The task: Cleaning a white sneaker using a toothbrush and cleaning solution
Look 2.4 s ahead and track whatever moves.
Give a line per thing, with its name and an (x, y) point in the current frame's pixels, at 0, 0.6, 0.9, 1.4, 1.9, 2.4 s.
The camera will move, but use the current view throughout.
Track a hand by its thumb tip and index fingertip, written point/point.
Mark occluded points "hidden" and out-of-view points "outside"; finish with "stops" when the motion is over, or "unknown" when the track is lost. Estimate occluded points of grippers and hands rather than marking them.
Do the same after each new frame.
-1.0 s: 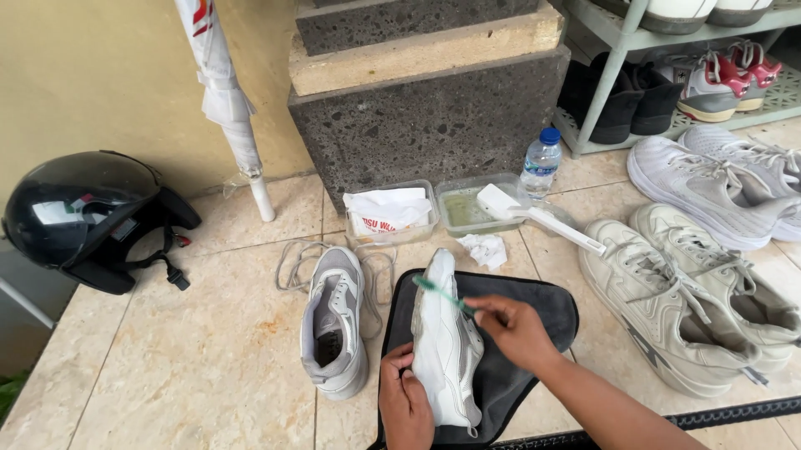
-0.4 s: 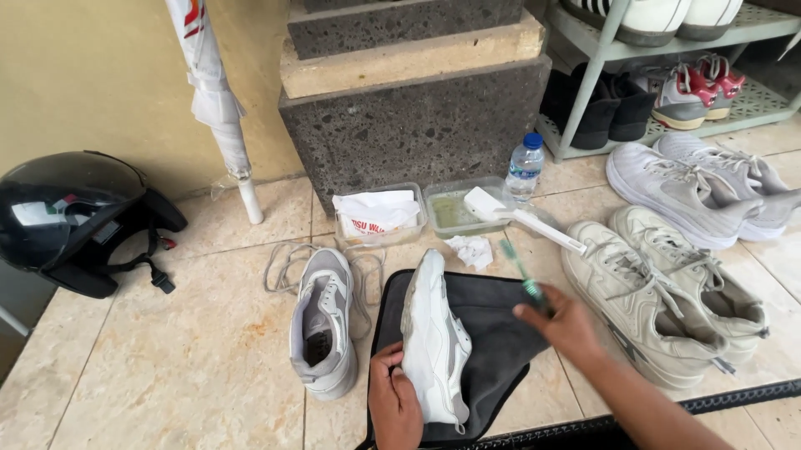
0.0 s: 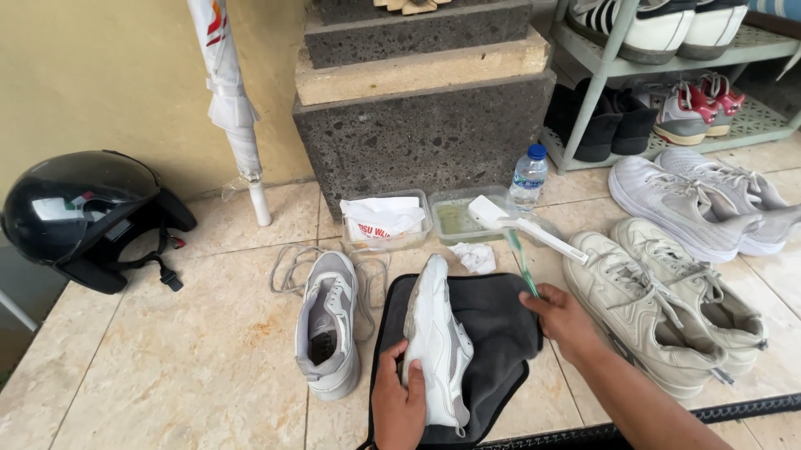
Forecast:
green toothbrush: (523, 265) (442, 226) (446, 229) (448, 238) (471, 224) (438, 254)
dark gray cloth: (488, 350) (473, 358) (469, 356) (470, 362) stops
right hand: (521, 294)/(525, 304) (431, 247)/(437, 246) (439, 248)/(434, 260) (439, 260)/(438, 254) (453, 248)/(450, 245) (438, 277)/(435, 264)

